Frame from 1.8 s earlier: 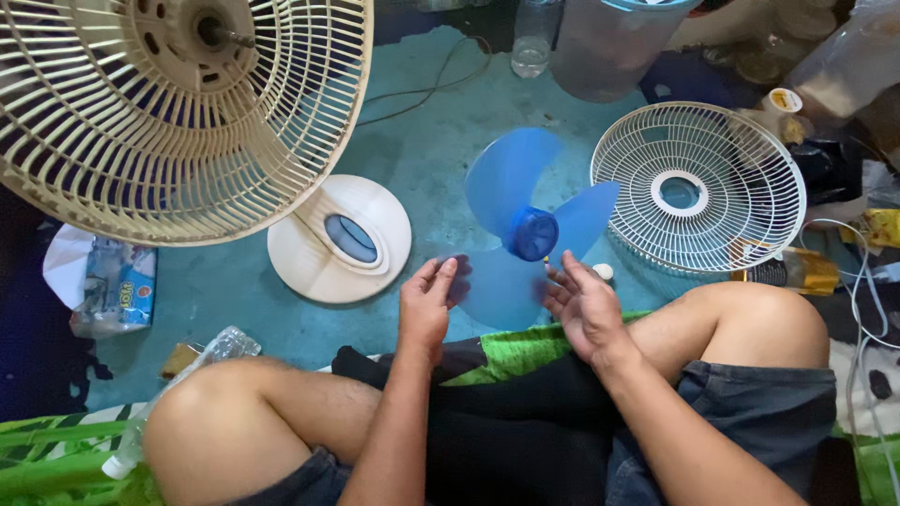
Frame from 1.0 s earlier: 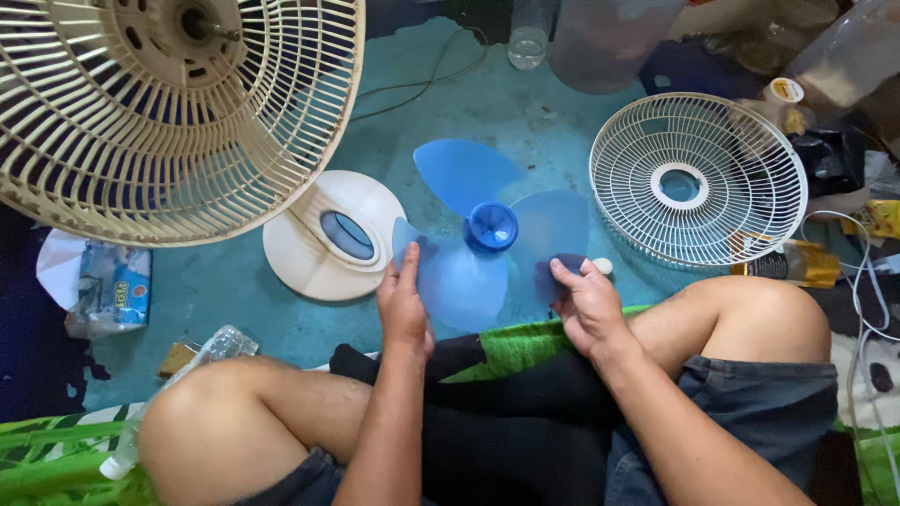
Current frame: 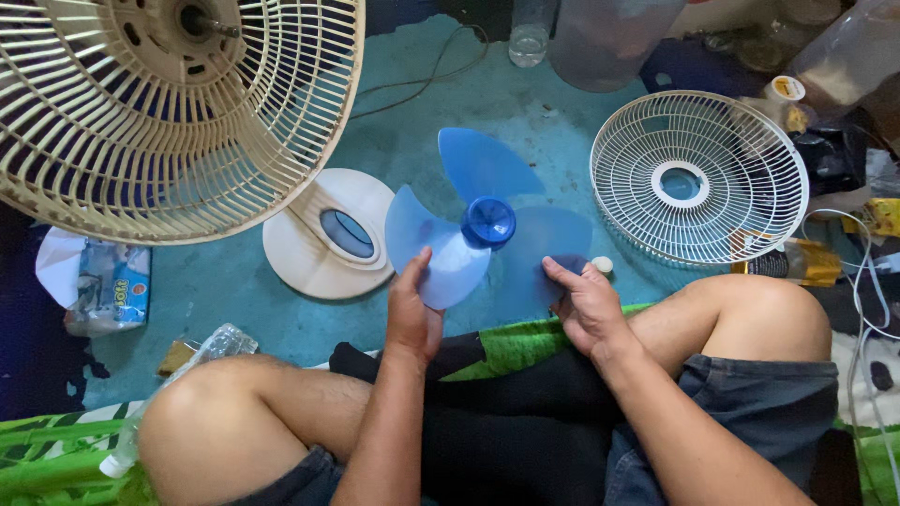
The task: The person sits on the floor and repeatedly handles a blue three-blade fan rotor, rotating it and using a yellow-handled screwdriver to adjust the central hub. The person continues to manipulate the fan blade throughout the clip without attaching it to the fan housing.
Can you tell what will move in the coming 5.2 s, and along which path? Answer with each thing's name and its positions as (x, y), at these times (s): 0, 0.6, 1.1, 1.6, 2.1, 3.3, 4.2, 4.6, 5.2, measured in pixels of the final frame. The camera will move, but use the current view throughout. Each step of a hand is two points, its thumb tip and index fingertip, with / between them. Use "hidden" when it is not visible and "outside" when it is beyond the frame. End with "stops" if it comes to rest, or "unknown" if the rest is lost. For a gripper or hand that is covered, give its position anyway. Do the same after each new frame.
blue three-blade fan rotor: (488, 222) (492, 218) (481, 221) (489, 229) (479, 230) (497, 245) (494, 249) (494, 252) (491, 257)
left hand: (421, 252)/(435, 238) (424, 247)/(440, 235) (423, 250)/(435, 240) (445, 250)/(445, 241) (434, 248)/(439, 237) (447, 250)/(456, 248) (452, 254)/(456, 253) (455, 256)/(459, 257) (466, 262)/(463, 266)
right hand: (551, 261)/(548, 257) (560, 259)/(563, 252) (542, 269)/(538, 266) (545, 266)/(544, 260) (532, 272)/(532, 268) (522, 277)/(516, 276) (518, 280)/(514, 277) stops

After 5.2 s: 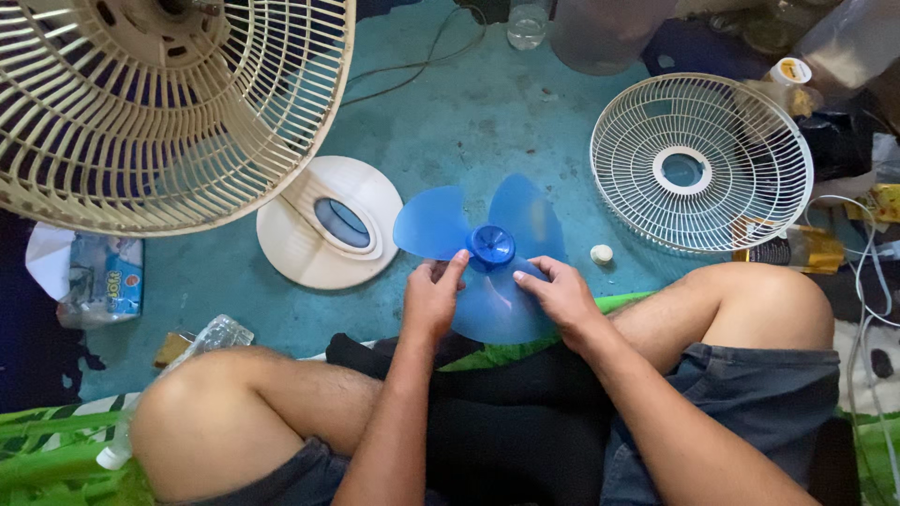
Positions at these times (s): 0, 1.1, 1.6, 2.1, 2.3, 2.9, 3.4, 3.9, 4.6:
blue three-blade fan rotor: (491, 247) (491, 252) (489, 253) (489, 252) (487, 254) (490, 248) (497, 217) (500, 248) (492, 235)
left hand: (465, 253)/(463, 256) (474, 269)/(461, 265) (471, 272)/(458, 268) (469, 274)/(458, 269) (469, 274)/(457, 270) (461, 277)/(450, 270) (429, 247)/(439, 242) (417, 239)/(432, 243) (417, 258)/(415, 245)
right hand: (517, 275)/(514, 272) (517, 277)/(514, 273) (515, 280)/(514, 276) (513, 280)/(512, 276) (513, 281)/(512, 277) (524, 272)/(514, 275) (548, 252)/(557, 251) (554, 255)/(592, 236) (570, 264)/(575, 255)

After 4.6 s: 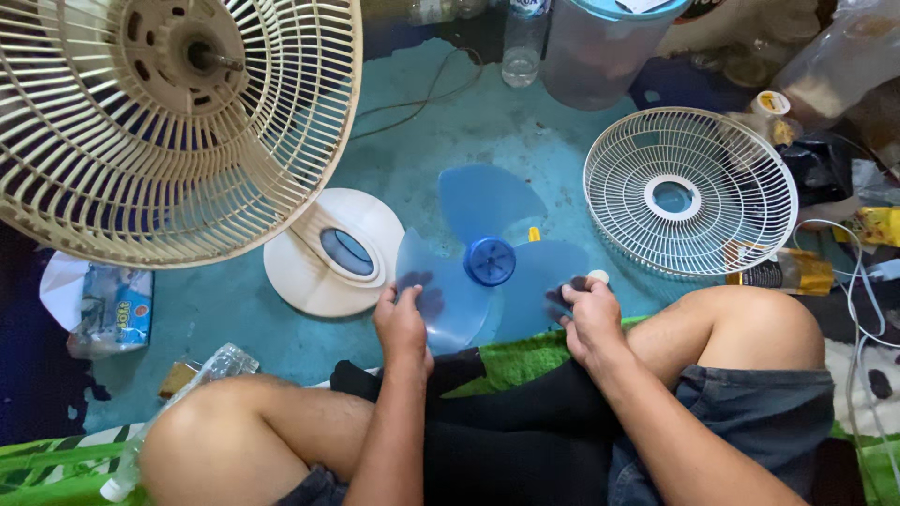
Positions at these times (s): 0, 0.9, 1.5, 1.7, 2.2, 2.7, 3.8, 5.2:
blue three-blade fan rotor: (489, 261) (507, 242) (497, 252) (502, 254) (516, 241) (503, 261) (482, 242) (448, 273)
left hand: (416, 285)/(415, 272) (427, 274)/(428, 270) (424, 271)/(439, 270) (434, 269)/(444, 270) (449, 289)/(454, 278) (419, 272)/(429, 268) (409, 276)/(409, 268) (395, 274)/(399, 274)
right hand: (565, 289)/(570, 280) (555, 280)/(556, 277) (532, 294)/(528, 285) (533, 294)/(529, 285) (539, 287)/(536, 277) (550, 277)/(577, 267) (557, 279)/(562, 277) (539, 318)/(517, 301)

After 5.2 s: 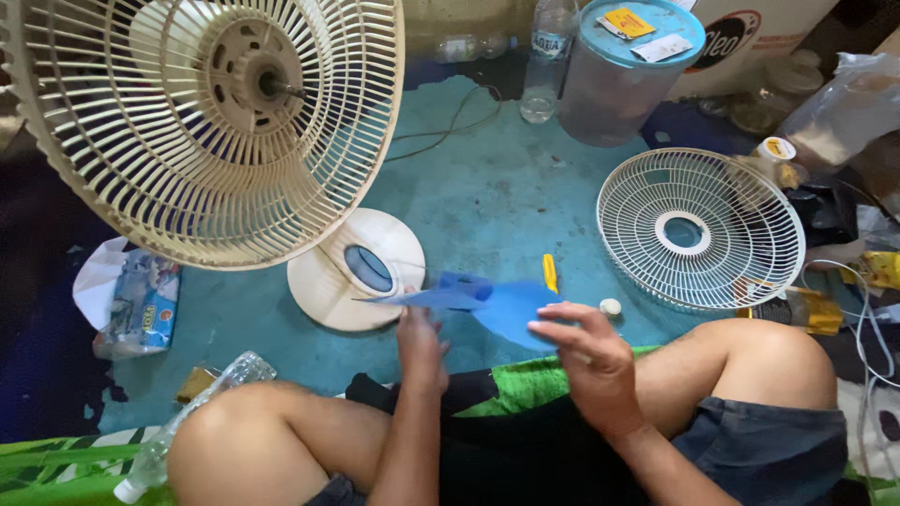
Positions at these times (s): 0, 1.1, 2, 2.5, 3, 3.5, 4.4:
blue three-blade fan rotor: (467, 295) (471, 285) (498, 268) (501, 274) (499, 277) (499, 274) (494, 268)
left hand: (414, 294)/(416, 294) (366, 289)/(446, 264) (425, 288)/(435, 261) (435, 298)/(438, 267) (439, 304)/(443, 274) (428, 286)/(446, 271) (454, 292)/(460, 272)
right hand: (557, 343)/(537, 325) (565, 334)/(544, 307) (573, 318)/(584, 295) (567, 322)/(577, 298) (569, 319)/(575, 289) (572, 316)/(582, 291) (617, 253)/(598, 254)

